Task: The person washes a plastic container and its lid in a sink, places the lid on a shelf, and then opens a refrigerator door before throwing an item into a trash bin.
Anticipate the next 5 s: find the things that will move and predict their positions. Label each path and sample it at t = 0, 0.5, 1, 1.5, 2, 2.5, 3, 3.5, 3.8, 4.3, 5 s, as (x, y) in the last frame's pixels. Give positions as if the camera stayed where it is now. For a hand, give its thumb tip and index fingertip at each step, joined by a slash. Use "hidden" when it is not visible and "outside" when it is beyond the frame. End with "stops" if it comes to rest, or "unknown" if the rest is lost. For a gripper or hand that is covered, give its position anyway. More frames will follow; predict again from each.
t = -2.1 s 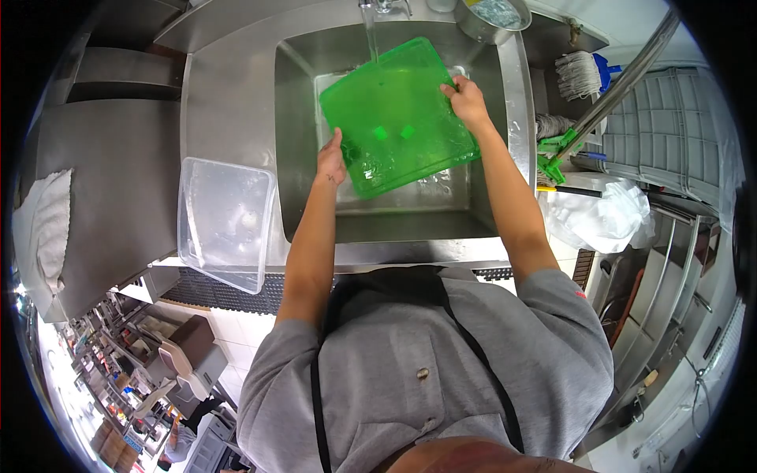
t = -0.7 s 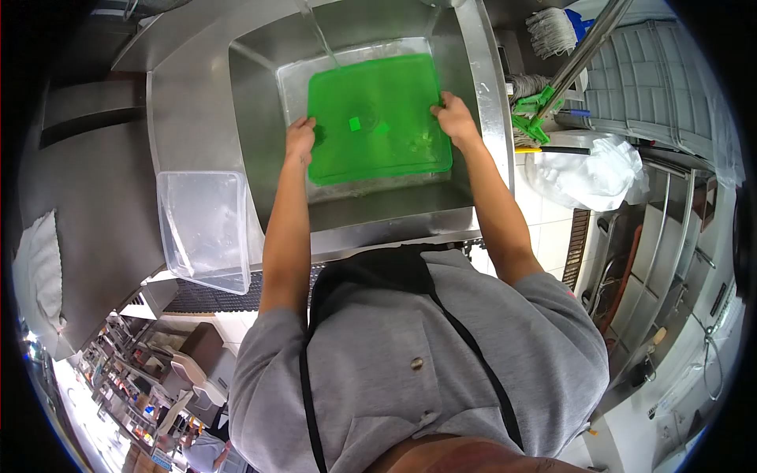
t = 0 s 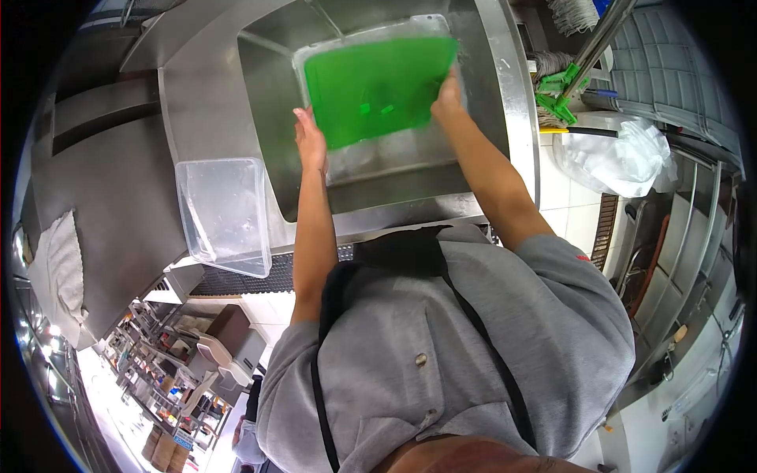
green plastic lid: (378, 90) (385, 98) (364, 95) (283, 103) (244, 144) (259, 171) (220, 214) (224, 221) (221, 204) (309, 140) (142, 243)
clear plastic container: (225, 216) (225, 216) (225, 216) (225, 216) (225, 216) (225, 216) (241, 200) (244, 199) (228, 235) (204, 225) (187, 307)
left hand: (304, 109)/(309, 106) (328, 115)/(329, 101) (320, 113)/(316, 107) (252, 159)/(246, 160) (226, 213)/(217, 206) (241, 233)/(236, 230) (218, 257)/(211, 261) (229, 270)/(229, 262) (225, 289)/(218, 283) (197, 284)/(180, 294) (211, 356)/(205, 348)
right hand: (453, 68)/(433, 66) (447, 85)/(445, 62) (427, 68)/(423, 58) outside (309, 3)/outside (285, 110)/(286, 69) (232, 150)/(230, 139) (231, 152)/(241, 144) (224, 153)/(235, 145) (468, 215)/(502, 223) (193, 271)/(201, 270)

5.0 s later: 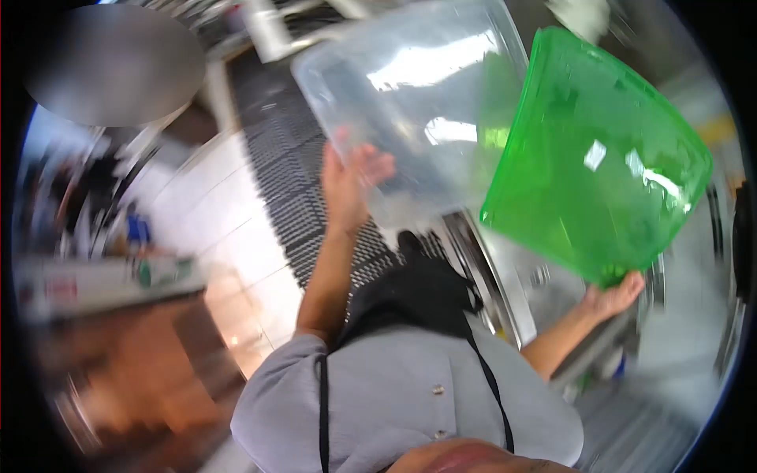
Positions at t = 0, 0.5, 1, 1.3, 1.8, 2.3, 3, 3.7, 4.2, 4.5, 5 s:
green plastic lid: (597, 160) (238, 191) (182, 172) (179, 137) (158, 122) (120, 160) (78, 169) (66, 175) (63, 181) (69, 192) (59, 207)
clear plastic container: (414, 112) (230, 195) (186, 176) (185, 140) (162, 124) (122, 161) (76, 171) (64, 177) (61, 185) (67, 197) (57, 211)
left hand: (359, 150)/(347, 131) (215, 253)/(224, 236) (168, 229)/(182, 204) (158, 181)/(176, 171) (145, 156)/(157, 154) (119, 193)/(126, 191) (68, 196)/(71, 196) (60, 196)/(62, 198) (60, 205)/(62, 207) (78, 213)/(82, 211) (66, 224)/(69, 221)
right hand: (634, 271)/(630, 275) (291, 134)/(287, 128) (212, 119)/(205, 116) (209, 98)/(210, 99) (179, 91)/(181, 97) (111, 131)/(113, 136) (77, 148)/(78, 153) (62, 161)/(64, 161) (58, 174)/(59, 174) (56, 182)/(56, 183) (48, 196)/(51, 198)

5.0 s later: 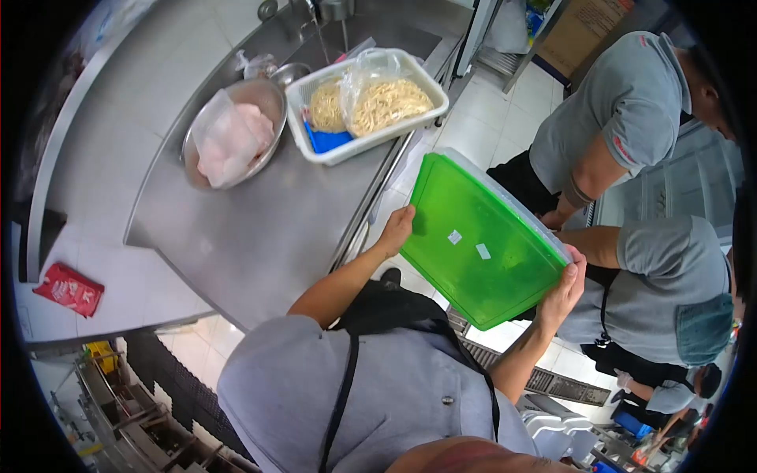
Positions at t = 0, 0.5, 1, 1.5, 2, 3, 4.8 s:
green plastic lid: (479, 242) (487, 190) (516, 59) (491, 18) (504, 11) (537, 14) (602, 28)
clear plastic container: (499, 210) (511, 150) (520, 50) (494, 25) (505, 13) (539, 19) (602, 22)
translucent plastic container: hidden (360, 49) (360, 49) (360, 49) (360, 49) (344, 27) outside
left hand: (412, 206)/(422, 214) (433, 158)/(446, 164) (449, 66)/(466, 75) (423, 36)/(423, 42) (383, 25)/(378, 31) (339, 13)/(328, 24) (600, 9)/(597, 3)
right hand: (575, 262)/(563, 248) (568, 168)/(576, 152) (578, 78)/(595, 70) (542, 21)/(545, 19) (535, 7)/(535, 2) (570, 17)/(571, 15) (621, 34)/(619, 31)

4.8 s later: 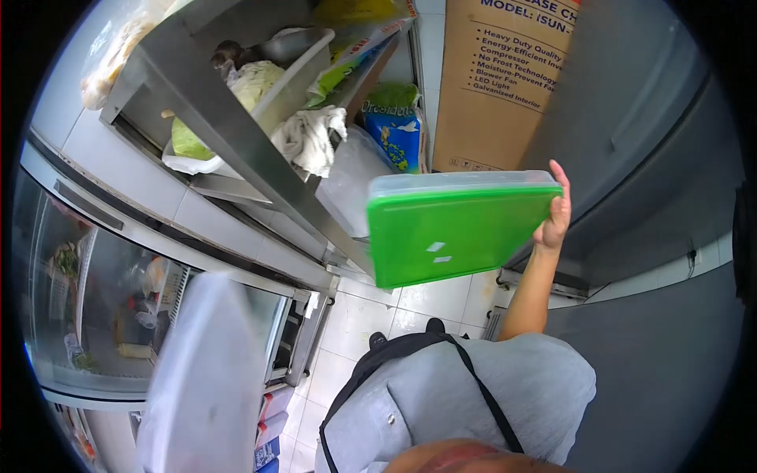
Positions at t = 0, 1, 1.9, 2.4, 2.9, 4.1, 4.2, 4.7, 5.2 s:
green plastic lid: (455, 233) (466, 159) (353, 19) (354, 5) stops
clear plastic container: (461, 195) (466, 186) (368, 35) (361, 28) stops
translucent plastic container: (203, 378) (459, 216) (392, 38) (368, 42) stops
left hand: outside (415, 164)/(422, 167) (395, 121)/(377, 118) (386, 177)/(373, 182) (401, 184)/(387, 192) (377, 250)/(369, 260) (363, 246)/(354, 256) (317, 327)/(311, 331) (307, 338)/(305, 334)
right hand: (556, 196)/(553, 162) (513, 160)/(506, 154) outside (394, 18)/(387, 1) (375, 21)/(378, 9) (410, 11)/outside (418, 10)/outside (418, 20)/(415, 11) (401, 131)/(395, 128)

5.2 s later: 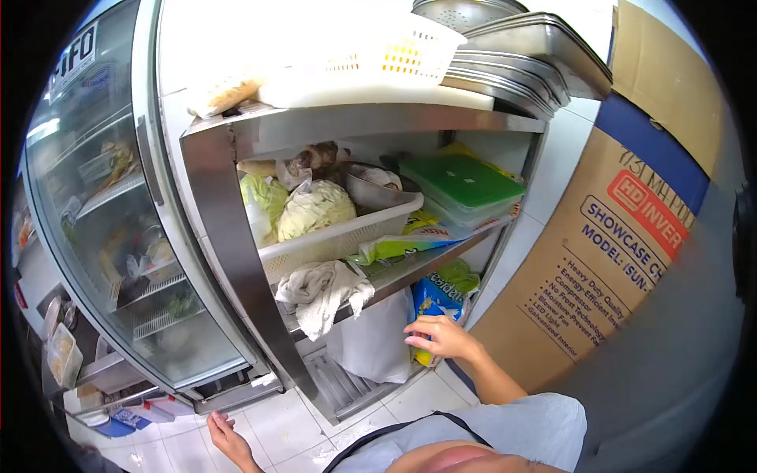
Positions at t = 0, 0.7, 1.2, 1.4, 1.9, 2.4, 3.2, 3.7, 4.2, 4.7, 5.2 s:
deep steel pan: (544, 47) (544, 47) (537, 52) (515, 37) (493, 32) hidden hidden hidden hidden hidden hidden
left hand: (217, 416)/(219, 410) (238, 439)/(237, 439) (263, 428)/(260, 432) (270, 414)/(268, 418) (282, 423)/(284, 427) (252, 453)/(252, 455) (196, 468)/(197, 471) (179, 464)/(183, 467) (164, 452)/(165, 454) (160, 448)/(161, 450) outside
right hand: (410, 343)/(409, 334) (454, 246)/(457, 239) (565, 23)/(559, 33) (563, 39)/(562, 30) (554, 36)/(551, 28) (529, 79)/(520, 65) (172, 399)/(167, 393) (156, 403)/(149, 396) (167, 402)/(161, 393) (164, 406)/(156, 397) (152, 430)/(142, 427)

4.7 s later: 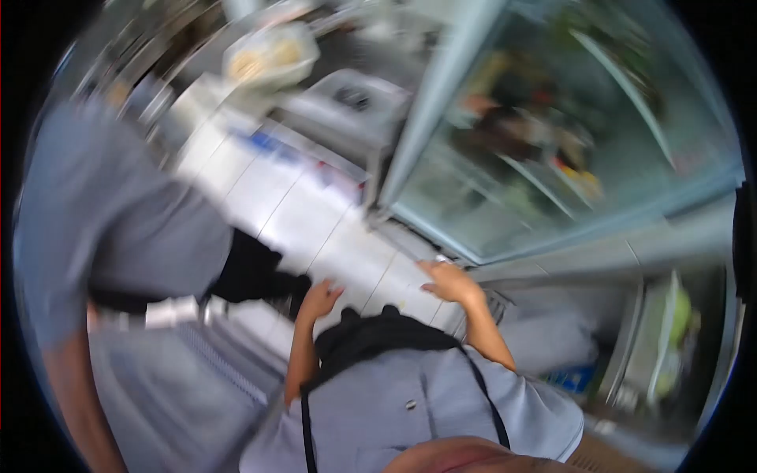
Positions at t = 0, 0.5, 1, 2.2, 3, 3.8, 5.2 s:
left hand: (342, 289)/(332, 281) (303, 328)/(293, 323) (324, 321)/(313, 323) (341, 311)/(331, 316) (336, 309)/(324, 314) (338, 312)/(327, 317) (343, 321)/(334, 327)
right hand: (423, 288)/(419, 264) (363, 277)/(347, 257) (361, 232)/(342, 221) (373, 230)/(353, 220) (364, 232)/(347, 220) (363, 237)/(346, 225) (357, 233)/(339, 225)

